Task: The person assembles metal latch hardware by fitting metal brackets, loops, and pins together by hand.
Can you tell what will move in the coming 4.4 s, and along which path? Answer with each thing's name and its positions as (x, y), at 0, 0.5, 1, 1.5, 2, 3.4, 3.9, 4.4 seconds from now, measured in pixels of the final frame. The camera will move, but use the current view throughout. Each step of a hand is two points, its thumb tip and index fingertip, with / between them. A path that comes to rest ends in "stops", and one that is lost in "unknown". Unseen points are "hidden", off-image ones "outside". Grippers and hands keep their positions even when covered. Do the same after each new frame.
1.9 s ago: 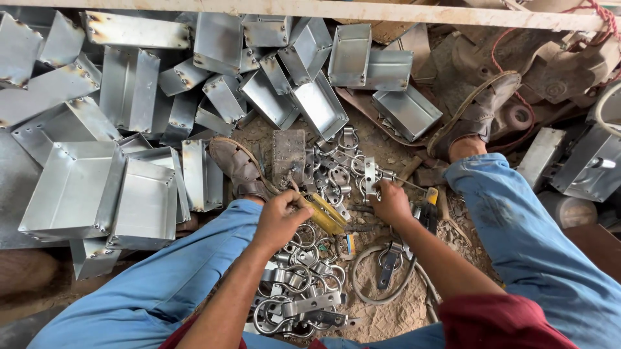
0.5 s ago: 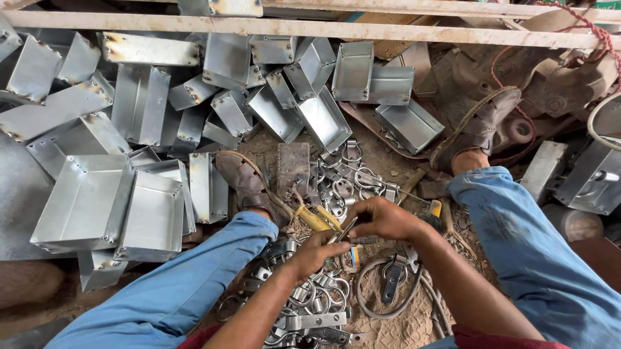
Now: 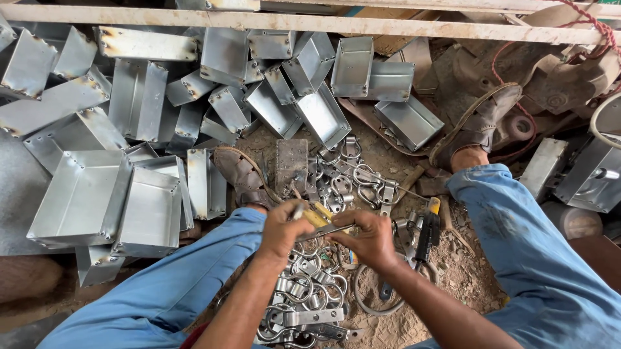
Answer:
metal latch plate with ring: (320, 231) (269, 242) (303, 293) (289, 310) stops
metal latch plate with ring: hidden hidden hidden hidden (320, 169) (318, 287) stops
metal latch plate with ring: hidden hidden hidden hidden hidden hidden (337, 187) (357, 182)
left hand: (310, 227)/(308, 216) (232, 203)/(230, 209) (265, 211)/(266, 202) (291, 223)/(292, 216) (298, 228)/(298, 218) (313, 263)/(309, 242) stops
right hand: (330, 230)/(336, 223) (300, 274)/(305, 248) (332, 272)/(331, 275) (329, 208)/(329, 210) (324, 174)/(323, 178) (328, 283)/(339, 282) (331, 202)/(335, 191) (348, 192)/(353, 190)

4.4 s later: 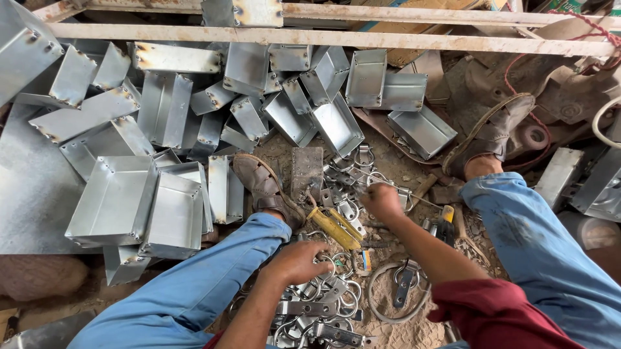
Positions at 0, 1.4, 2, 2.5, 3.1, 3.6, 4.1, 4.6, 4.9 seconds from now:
metal latch plate with ring: (371, 189) (363, 242) (350, 239) (368, 266) (365, 244) (363, 243) (321, 251) (321, 308) (311, 306)
left hand: (332, 268)/(328, 245) (375, 256)/(359, 225) (349, 256)/(334, 220) (367, 289)/(350, 267) (357, 262)/(348, 238) (350, 238)/(346, 238) (275, 199)/(287, 220) (323, 225)/(321, 224) (323, 227)/(322, 225)
right hand: (362, 199)/(366, 197) (373, 204)/(381, 222) (355, 213)/(348, 212) (365, 273)/(371, 270) (354, 266)/(361, 261) (346, 281)/(368, 282) (312, 286)/(319, 278) (323, 320)/(323, 298) (378, 214)/(383, 201)

